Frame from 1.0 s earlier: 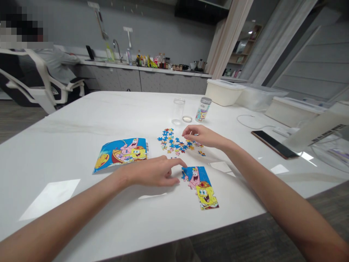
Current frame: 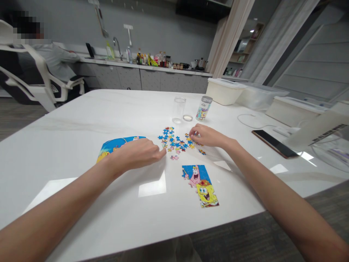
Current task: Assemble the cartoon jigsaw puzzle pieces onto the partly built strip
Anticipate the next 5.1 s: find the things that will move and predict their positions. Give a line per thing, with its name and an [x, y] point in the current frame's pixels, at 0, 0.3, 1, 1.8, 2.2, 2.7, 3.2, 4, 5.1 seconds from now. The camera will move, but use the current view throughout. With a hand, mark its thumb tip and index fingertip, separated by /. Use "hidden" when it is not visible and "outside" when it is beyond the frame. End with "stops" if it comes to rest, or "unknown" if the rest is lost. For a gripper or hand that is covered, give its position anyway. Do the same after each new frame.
left hand: [150, 151]/[159, 153] [148, 152]/[169, 153] [162, 160]/[166, 158] [169, 165]/[168, 165] [168, 163]/[162, 164] [167, 155]/[164, 153] [162, 154]/[168, 150] [160, 155]/[168, 152] [157, 156]/[167, 153]
right hand: [192, 137]/[190, 138] [190, 139]/[188, 137] [191, 141]/[189, 140] [191, 141]/[188, 139] [192, 141]/[189, 140] [193, 141]/[191, 140] [184, 138]/[183, 136] [186, 136]/[184, 129] [185, 136]/[184, 132]

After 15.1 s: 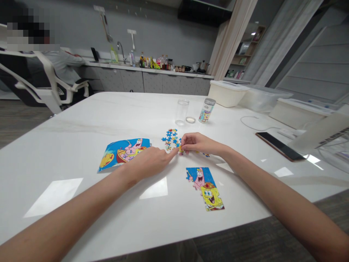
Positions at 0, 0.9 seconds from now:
left hand: [161, 157]/[174, 151] [159, 158]/[181, 152]

